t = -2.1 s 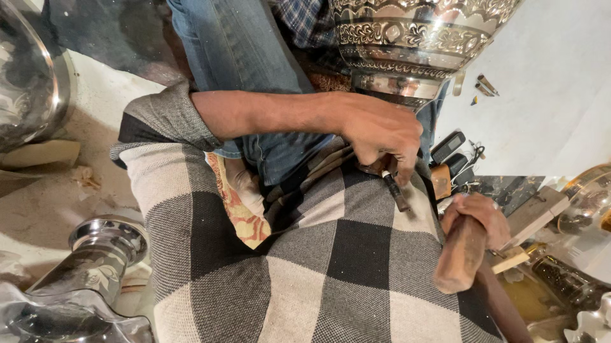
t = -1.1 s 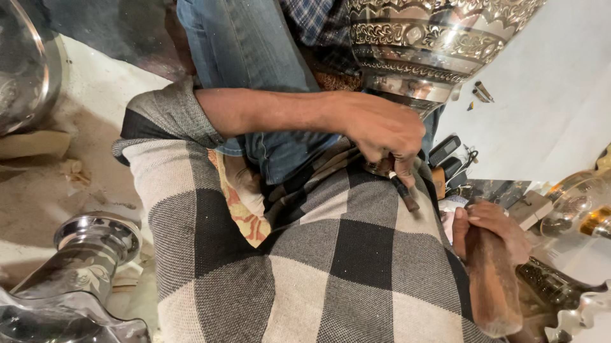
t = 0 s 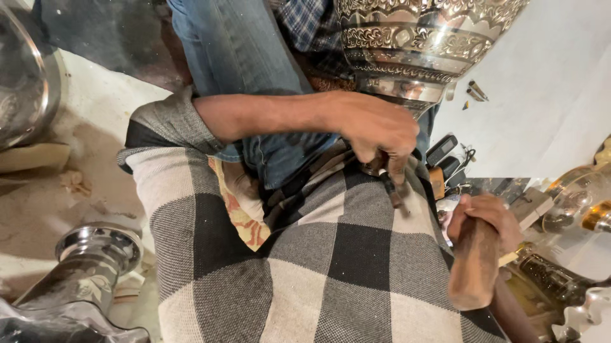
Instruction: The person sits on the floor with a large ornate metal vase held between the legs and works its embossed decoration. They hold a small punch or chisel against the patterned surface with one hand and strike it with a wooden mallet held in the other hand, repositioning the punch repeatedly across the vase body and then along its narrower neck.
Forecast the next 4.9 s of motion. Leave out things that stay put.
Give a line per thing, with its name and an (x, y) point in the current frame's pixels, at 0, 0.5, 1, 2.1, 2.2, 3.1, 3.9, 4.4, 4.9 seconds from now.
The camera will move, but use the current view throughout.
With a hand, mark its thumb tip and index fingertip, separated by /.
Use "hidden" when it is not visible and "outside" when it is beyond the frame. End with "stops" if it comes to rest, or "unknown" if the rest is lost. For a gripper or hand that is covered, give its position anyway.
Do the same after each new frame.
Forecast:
wooden mallet: (475, 261) (481, 270) (468, 251) (477, 234) (461, 222) (420, 164) (407, 201) (431, 226) (413, 212)
small metal chisel: (391, 190) (401, 191) (395, 191) (396, 182) (394, 183) (406, 169) (389, 190) (385, 189) (383, 189)
left hand: (377, 161)/(398, 177) (383, 162)/(403, 175) (383, 175)/(403, 185) (377, 160)/(404, 170) (372, 161)/(403, 168) (377, 154)/(408, 156) (370, 173)/(382, 181) (366, 164)/(383, 177) (362, 167)/(367, 160)
right hand: (465, 198)/(471, 204) (463, 200)/(471, 207) (471, 197)/(481, 197) (488, 195)/(501, 195) (493, 192)/(502, 201) (398, 172)/(407, 170) (397, 178)/(409, 177) (413, 177)/(421, 184) (408, 176)/(414, 186)

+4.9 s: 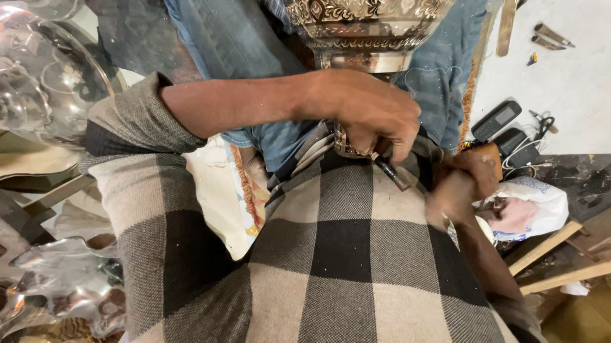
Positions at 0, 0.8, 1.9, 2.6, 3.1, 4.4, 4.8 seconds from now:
wooden mallet: (452, 196) (438, 187) (472, 202) (491, 193) (487, 154) (465, 127) (448, 117)
small metal chisel: (390, 171) (393, 170) (398, 163) (402, 153) (409, 140) (372, 119) (396, 108)
left hand: (369, 147)/(367, 140) (370, 148)/(373, 142) (364, 144)/(377, 143) (367, 141)/(390, 142) (369, 130)/(404, 133) (344, 127)/(374, 116) (378, 125)/(394, 98)
right hand: (447, 155)/(453, 166) (435, 159)/(445, 157) (450, 156)/(454, 167) (458, 152)/(460, 164) (489, 161)/(500, 151) (521, 159)/(529, 132) (431, 150)/(443, 138)

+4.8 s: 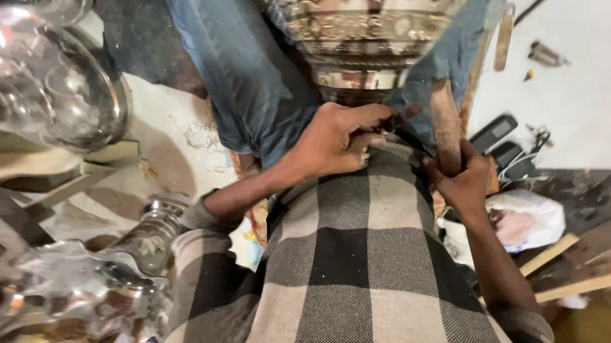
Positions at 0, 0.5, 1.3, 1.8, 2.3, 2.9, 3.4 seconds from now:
wooden mallet: (446, 129) (427, 168) (458, 182) (453, 171) (429, 149) (437, 142) (404, 93)
small metal chisel: (393, 120) (393, 154) (388, 150) (386, 143) (382, 141) (371, 138) (327, 140)
left hand: (376, 137)/(392, 111) (359, 132)/(404, 142) (359, 137)/(390, 140) (348, 146)/(390, 133) (344, 150)/(386, 130) (342, 137)/(364, 121) (336, 139)/(338, 134)
right hand: (429, 161)/(441, 149) (417, 195)/(427, 182) (417, 195)/(421, 186) (424, 184)/(431, 178) (433, 171)/(439, 158) (442, 164)/(449, 149) (441, 133)/(443, 77)

